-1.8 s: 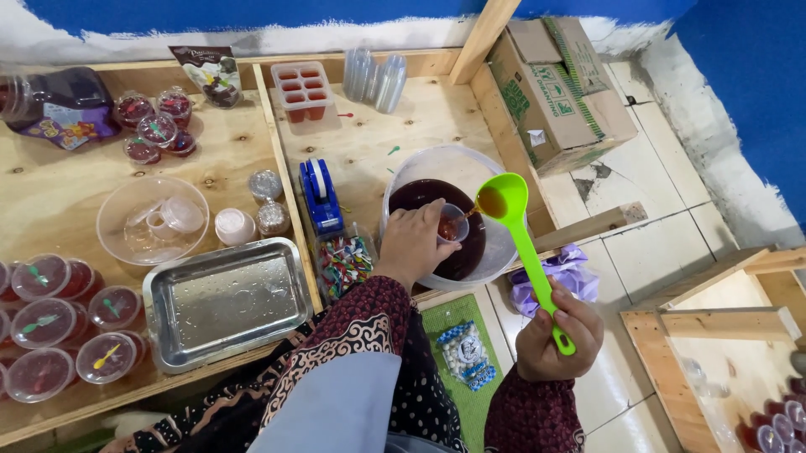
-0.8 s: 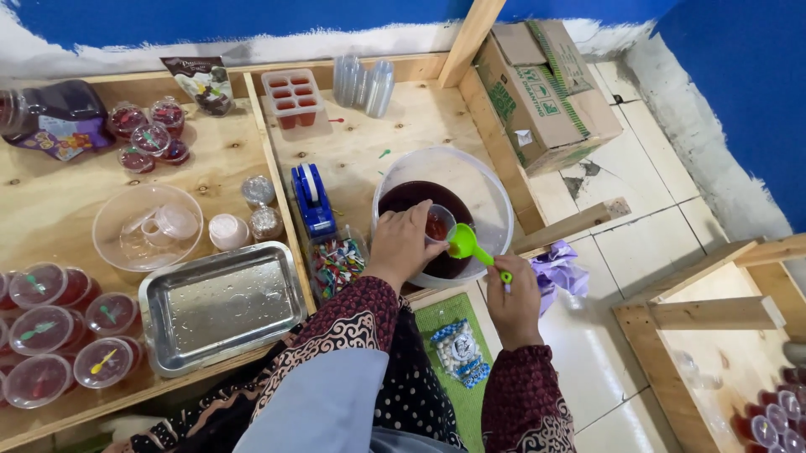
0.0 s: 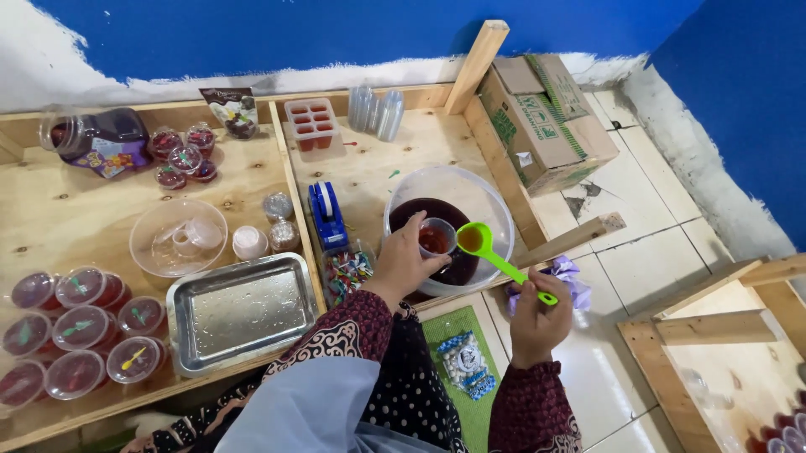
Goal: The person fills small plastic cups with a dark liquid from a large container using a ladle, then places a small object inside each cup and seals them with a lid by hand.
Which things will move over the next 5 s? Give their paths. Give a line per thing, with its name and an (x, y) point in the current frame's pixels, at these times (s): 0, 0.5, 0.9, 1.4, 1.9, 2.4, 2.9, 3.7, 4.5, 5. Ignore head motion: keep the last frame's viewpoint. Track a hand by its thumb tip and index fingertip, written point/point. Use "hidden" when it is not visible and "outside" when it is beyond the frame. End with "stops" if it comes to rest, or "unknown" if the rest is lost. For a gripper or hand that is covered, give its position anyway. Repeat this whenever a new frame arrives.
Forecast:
green plastic ladle: (497, 262) (533, 261) (527, 267) (515, 276) (495, 256) (456, 258) (485, 261) (477, 296) (460, 284) (461, 257)
small clear plastic cup: (436, 238) (446, 244) (456, 248) (457, 248) (436, 246) (424, 249) (419, 256) (414, 265) (406, 272) (400, 282)
left hand: (449, 260)/(422, 214) (453, 269)/(438, 222) (462, 273)/(446, 226) (463, 276)/(448, 223) (451, 270)/(426, 222) (440, 271)/(416, 223) (432, 279)/(409, 230) (423, 290)/(404, 240) (416, 298)/(396, 248) (417, 306)/(392, 255)
right hand: (532, 280)/(536, 284) (569, 316)/(581, 319) (551, 331)/(569, 337) (530, 342)/(545, 349) (526, 291)/(534, 294) (462, 262)/(468, 258) (520, 280)/(525, 280) (515, 372)/(533, 374) (506, 334)/(516, 342) (467, 264)/(473, 261)

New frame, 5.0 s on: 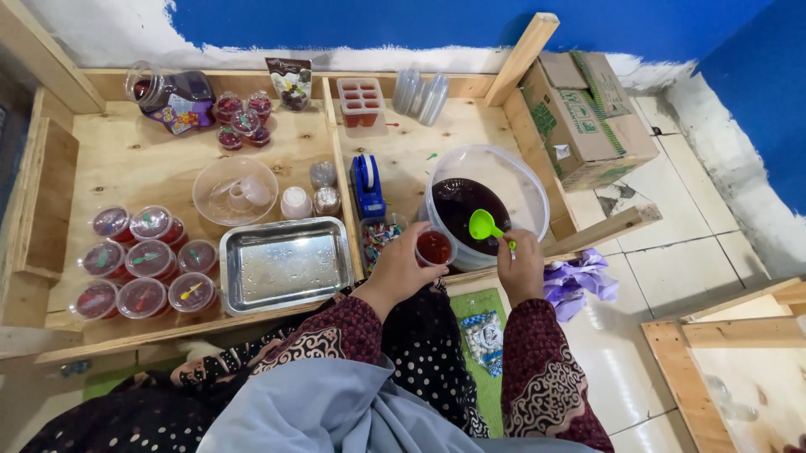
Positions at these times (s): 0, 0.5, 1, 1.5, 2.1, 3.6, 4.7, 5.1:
green plastic ladle: (494, 232) (509, 237) (501, 258) (503, 251) (500, 245) (471, 198) stops
small clear plastic cup: (435, 248) (432, 252) (430, 250) (429, 247) (404, 268) (313, 317) (306, 275) (307, 246)
left hand: (450, 271)/(429, 224) (446, 274)/(426, 228) (437, 276)/(423, 228) (435, 274)/(419, 225) (414, 292)/(392, 245) (316, 339)/(278, 300) (288, 318)/(256, 282) (286, 314)/(271, 284)
right hand: (499, 239)/(505, 236) (541, 251)/(545, 253) (547, 310)/(556, 308) (563, 289)/(568, 285) (519, 244)/(528, 243) (282, 355)/(288, 304) (277, 295)/(286, 264) (281, 261)/(290, 235)

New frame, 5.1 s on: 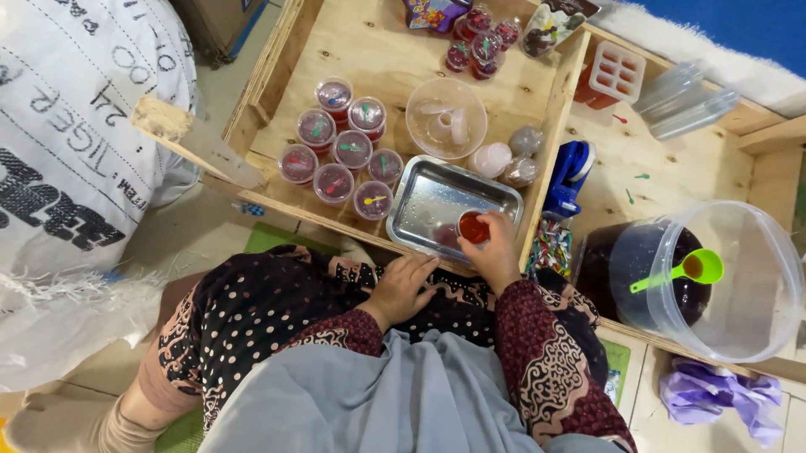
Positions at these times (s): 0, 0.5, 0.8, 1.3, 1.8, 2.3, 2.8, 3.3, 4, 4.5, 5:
small clear plastic cup: (475, 228) (458, 229) (455, 230) (449, 230) (450, 214) (450, 230) stops
clear round plastic lid: hidden hidden hidden hidden hidden hidden (454, 167) (477, 193) (493, 182) (472, 183) (474, 220)
clear round plastic lid: hidden hidden hidden hidden hidden hidden (448, 170) (457, 207) (446, 140) hidden hidden
left hand: (437, 291)/(441, 258) (436, 293)/(446, 269) (436, 295)/(447, 271) (445, 276)/(453, 249) (448, 227)/(443, 196) (442, 197)/(438, 162) (443, 189)/(432, 152) (448, 212)/(442, 199) (444, 148)/(436, 132) (457, 186)/(456, 173) (461, 224)/(463, 207)
right hand: (457, 239)/(479, 219) (450, 240)/(464, 219) (450, 240)/(463, 218) (453, 234)/(465, 211) (457, 204)/(460, 194) (441, 160)/(441, 154) (468, 166)/(468, 161) (496, 205)/(495, 201) (511, 190)/(511, 187) (495, 188)/(496, 182) (468, 240)/(486, 206)

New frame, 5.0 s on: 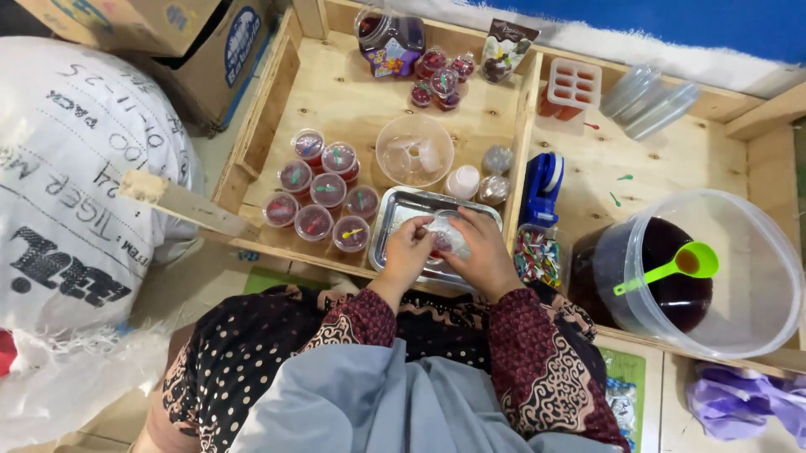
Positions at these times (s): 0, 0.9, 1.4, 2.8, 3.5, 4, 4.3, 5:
left hand: (434, 237)/(434, 221) (429, 247)/(426, 231) (436, 254)/(427, 231) (437, 253)/(429, 232) (436, 257)/(427, 233) (430, 252)/(426, 234) (433, 255)/(428, 235) (437, 257)/(429, 233)
right hand: (439, 251)/(448, 217) (445, 263)/(446, 229) (442, 261)/(442, 225) (449, 260)/(455, 223) (449, 258)/(451, 235) (449, 257)/(461, 240) (453, 257)/(450, 228) (446, 263)/(451, 235)

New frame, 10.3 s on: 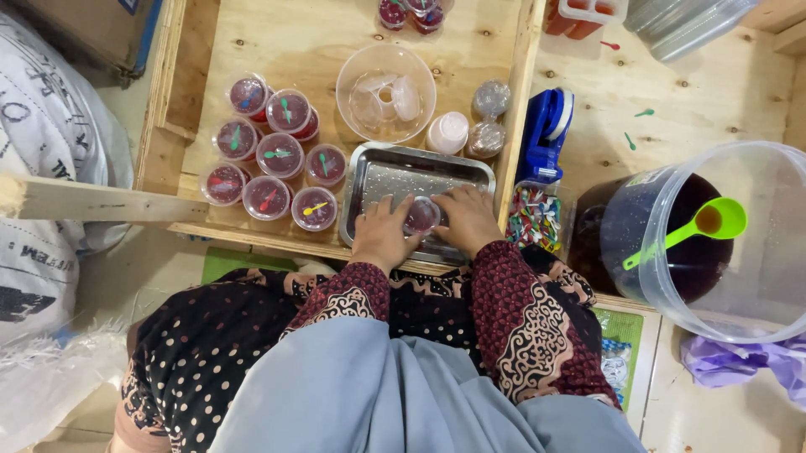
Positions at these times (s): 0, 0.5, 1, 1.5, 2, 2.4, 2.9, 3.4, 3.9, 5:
left hand: (420, 236)/(411, 199) (421, 233)/(409, 198) (418, 227)/(400, 192) (417, 226)/(401, 194) (418, 224)/(405, 192) (417, 225)/(405, 192) (410, 218)/(400, 197) (410, 216)/(402, 195) (410, 214)/(402, 196) (462, 289)/(464, 262)
right hand: (435, 231)/(436, 201) (430, 230)/(434, 204) (434, 219)/(431, 191) (430, 222)/(432, 196) (429, 224)/(427, 186) (425, 226)/(425, 189) (420, 216)/(435, 188) (418, 216)/(438, 192) (416, 218)/(440, 192) (530, 244)/(532, 228)

